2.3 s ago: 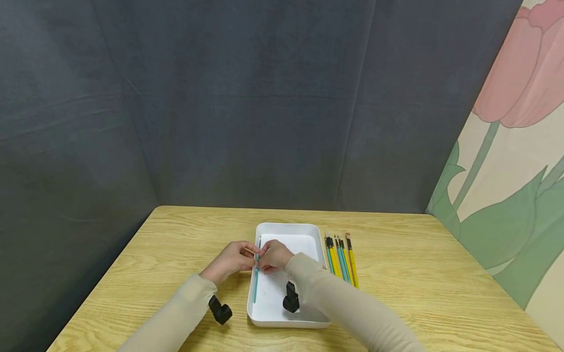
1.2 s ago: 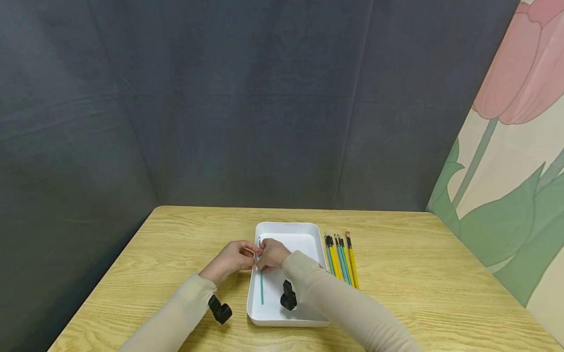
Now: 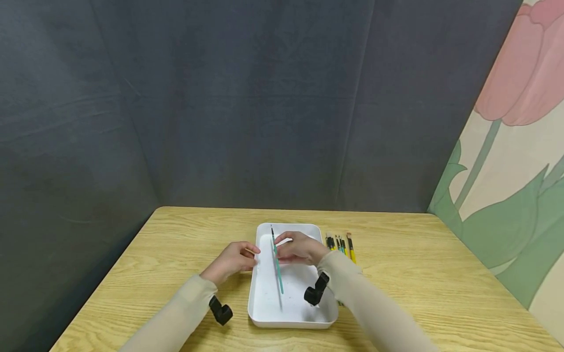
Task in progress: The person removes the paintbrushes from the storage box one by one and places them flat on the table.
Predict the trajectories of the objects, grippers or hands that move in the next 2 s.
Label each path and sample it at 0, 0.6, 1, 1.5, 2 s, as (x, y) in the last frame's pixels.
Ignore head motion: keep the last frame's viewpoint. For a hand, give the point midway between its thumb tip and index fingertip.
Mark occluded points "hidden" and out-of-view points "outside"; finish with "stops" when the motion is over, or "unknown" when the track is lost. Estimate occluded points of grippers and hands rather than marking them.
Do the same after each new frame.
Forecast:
thin teal paintbrush: hidden (300, 260) (323, 263) (354, 263) (364, 263)

